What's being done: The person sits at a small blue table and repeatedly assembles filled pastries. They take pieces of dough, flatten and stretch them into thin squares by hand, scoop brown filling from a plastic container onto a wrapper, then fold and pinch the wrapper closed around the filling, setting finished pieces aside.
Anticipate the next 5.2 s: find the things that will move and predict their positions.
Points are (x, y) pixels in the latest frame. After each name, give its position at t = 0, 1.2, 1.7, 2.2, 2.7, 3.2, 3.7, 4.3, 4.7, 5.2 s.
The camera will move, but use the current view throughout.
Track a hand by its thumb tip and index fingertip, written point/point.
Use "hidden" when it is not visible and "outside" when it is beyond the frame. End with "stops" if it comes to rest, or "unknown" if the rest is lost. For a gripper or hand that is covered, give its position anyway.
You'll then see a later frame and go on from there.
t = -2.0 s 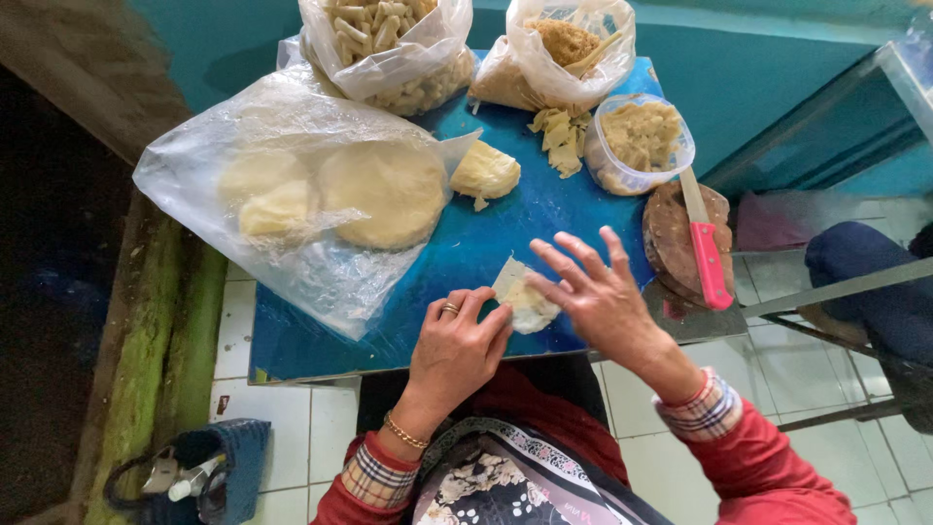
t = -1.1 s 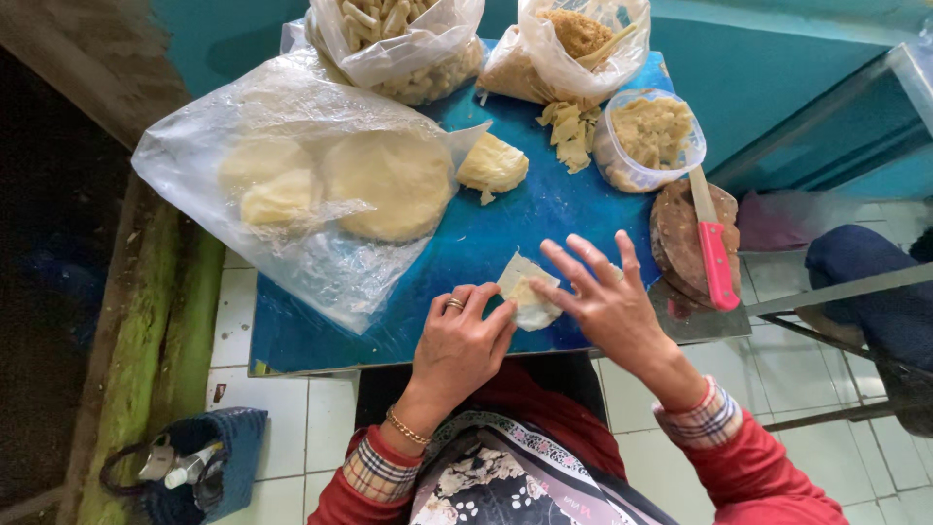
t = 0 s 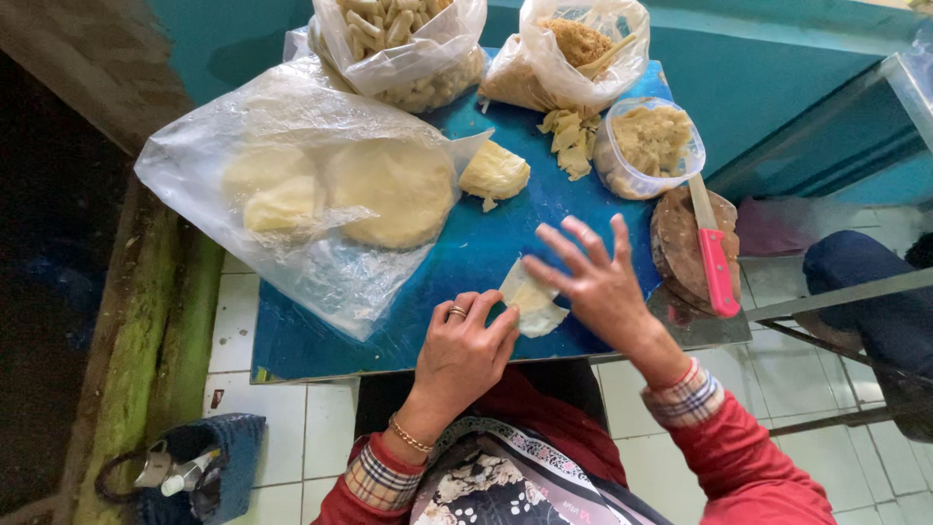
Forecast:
small pale plastic spoon: (602, 63) hidden (595, 58) (568, 240) (551, 303) (595, 239) hidden hidden hidden hidden
left hand: (513, 331)/(513, 312) (511, 331)/(510, 314) (509, 333)/(508, 313) (497, 313)/(500, 295) (521, 336)/(532, 310) (507, 335)/(509, 318) (503, 338)/(492, 325) (503, 326)/(494, 323) (518, 326)/(511, 317) (521, 333)/(516, 324)
right hand: (564, 274)/(526, 262) (595, 72)/(605, 59) (623, 62)/(619, 65) (590, 234)/(585, 235) (565, 301)/(570, 296) (621, 237)/(613, 242) (582, 66)/(598, 36) (549, 322)/(555, 314) (536, 331)/(538, 318) (528, 329)/(532, 321)

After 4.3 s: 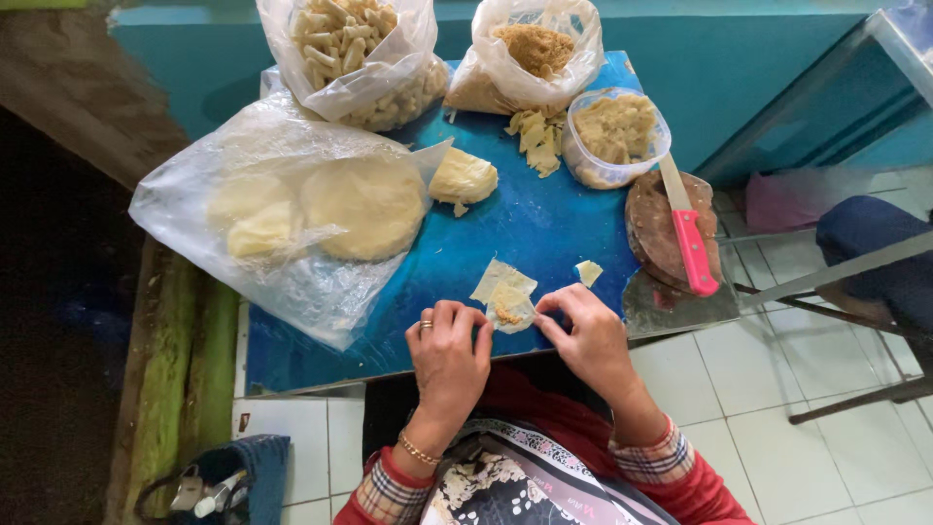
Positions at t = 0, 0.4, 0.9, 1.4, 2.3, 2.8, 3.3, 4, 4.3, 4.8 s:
thin pastry wrapper: (510, 311) (509, 317) (505, 314) (500, 304) (505, 295) (500, 293) (510, 294) (501, 296) (498, 304) (498, 310)
left hand: (490, 325)/(480, 322) (503, 324)/(495, 315) (506, 330)/(500, 321) (501, 306)/(492, 302) (505, 304)/(498, 298) (497, 289)/(490, 289) (499, 296)/(493, 295) (492, 285)/(496, 277) stops
right hand: (535, 317)/(541, 308) (523, 327)/(523, 314) (515, 325)/(517, 317) (518, 319)/(512, 309) (509, 296)/(512, 291) (508, 296)/(511, 288) (515, 279)/(507, 271) (501, 299)/(506, 290) (504, 312)/(508, 301) (508, 318)/(507, 310)

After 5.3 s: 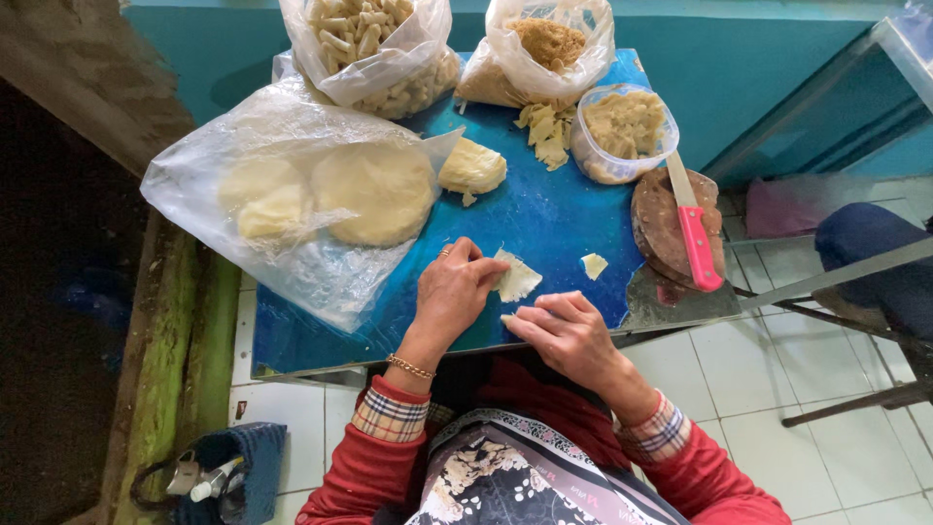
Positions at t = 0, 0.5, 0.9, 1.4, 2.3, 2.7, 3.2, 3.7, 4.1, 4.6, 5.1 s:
thin pastry wrapper: (507, 318) (510, 337) (515, 332) (516, 325) (520, 329) (525, 328) (513, 290) hidden hidden hidden hidden
left hand: (498, 275)/(503, 267) (488, 269)/(490, 264) (513, 342)/(509, 326) (510, 332)/(505, 322) (515, 336)/(506, 334) (514, 332)/(510, 332) (511, 301)/(502, 291) (485, 303)/(480, 286) (504, 290)/(506, 265) (519, 335)/(519, 316) (494, 321)/(491, 295)
right hand: (525, 331)/(510, 319) (517, 337)/(523, 328) (518, 335)/(525, 323) (527, 337)/(527, 324) (524, 341)/(526, 331) (530, 337)/(527, 319) (522, 293)/(515, 275) outside (566, 70)/(584, 66) (579, 69)/(570, 68) (646, 62)/(631, 63)

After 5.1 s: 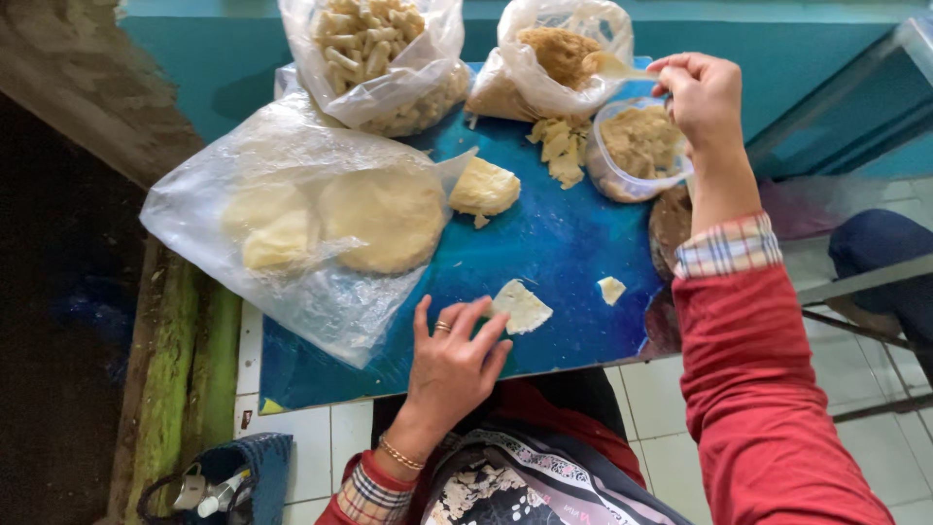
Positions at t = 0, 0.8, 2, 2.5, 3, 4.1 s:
small pale plastic spoon: (617, 69) (536, 303) hidden (555, 74) stops
left hand: (508, 344)/(505, 317) (509, 330)/(520, 304) (490, 330)/(484, 311) (491, 315)/(488, 313) (492, 311)/(485, 311) (511, 317)/(507, 314)
right hand: (665, 71)/(648, 71) (589, 314)/(570, 304) (573, 81)/(573, 72) (544, 304)/(550, 299) (539, 310)/(545, 306) (519, 311)/(521, 304)

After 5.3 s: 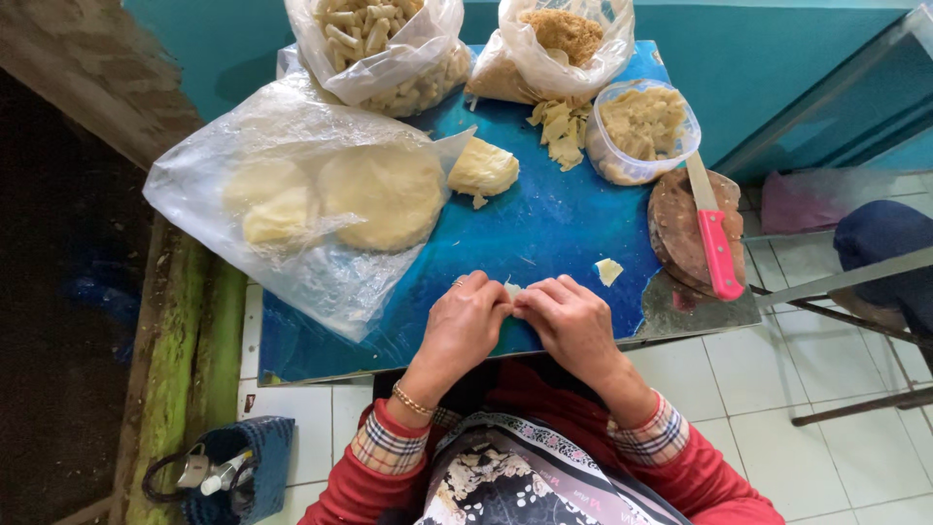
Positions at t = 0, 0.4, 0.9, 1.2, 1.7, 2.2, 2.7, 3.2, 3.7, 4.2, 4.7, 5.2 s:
thin square pastry wrapper: (512, 295) (515, 299) (513, 290) (505, 275) hidden hidden hidden hidden hidden hidden hidden hidden
translucent square pastry wrapper: hidden hidden hidden hidden hidden hidden hidden (514, 259) (527, 221) (518, 244) stops
small pale pastry wrapper: hidden hidden hidden hidden hidden hidden hidden hidden hidden hidden (500, 283) (526, 293)
yellowish pastry wrapper piece: hidden hidden hidden hidden hidden (490, 158) (487, 222) (488, 284) (467, 270) (490, 285) (508, 304) (467, 293)
left hand: (507, 303)/(504, 303) (507, 306)/(510, 301) (506, 293)/(508, 289) (478, 278)/(485, 259) (483, 281)/(488, 268) (486, 277)/(492, 269) (488, 272)/(487, 257) (482, 285)/(484, 275) (461, 277)/(458, 263) (495, 290)/(488, 278) (504, 303)/(499, 296) (479, 290)/(475, 280)
right hand: (517, 310)/(522, 304) (526, 314)/(521, 294) (531, 301)/(519, 280) (505, 309)/(510, 263) (469, 29)/(474, 12) (506, 146)/(506, 143) (520, 213)/(514, 207) (540, 259)/(528, 256) (549, 238)/(541, 229) (519, 285)/(520, 264) (524, 290)/(518, 270) (550, 277)/(541, 266)

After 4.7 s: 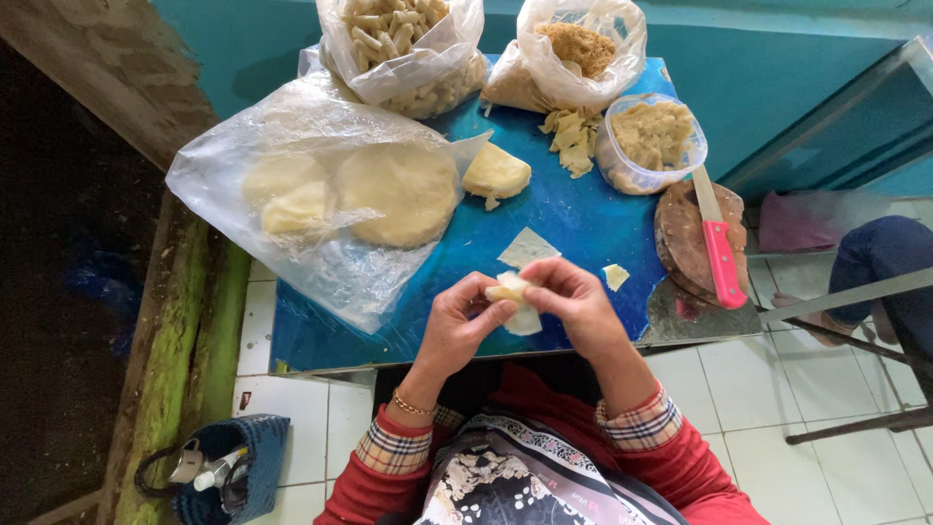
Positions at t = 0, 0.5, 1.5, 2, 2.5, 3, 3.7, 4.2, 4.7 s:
small pale pastry wrapper: (512, 283) (537, 294) (539, 267) (531, 268) stops
yellowish pastry wrapper piece: (515, 306) (476, 293) (483, 287) (488, 283) (484, 290) (519, 288) (540, 301) stops
left hand: (511, 306)/(506, 299) (487, 291)/(483, 281) (507, 280)/(511, 276) (488, 288)/(498, 256) (476, 276)/(479, 250) (496, 283)/(495, 274) (521, 311)/(523, 297) stops
right hand: (530, 294)/(525, 274) (556, 281)/(549, 271) (554, 274)/(547, 269) (571, 279)/(549, 265) (539, 295)/(521, 281) (548, 291)/(537, 282) (558, 284)/(557, 275) (634, 199)/(648, 175) (634, 191)/(645, 174)

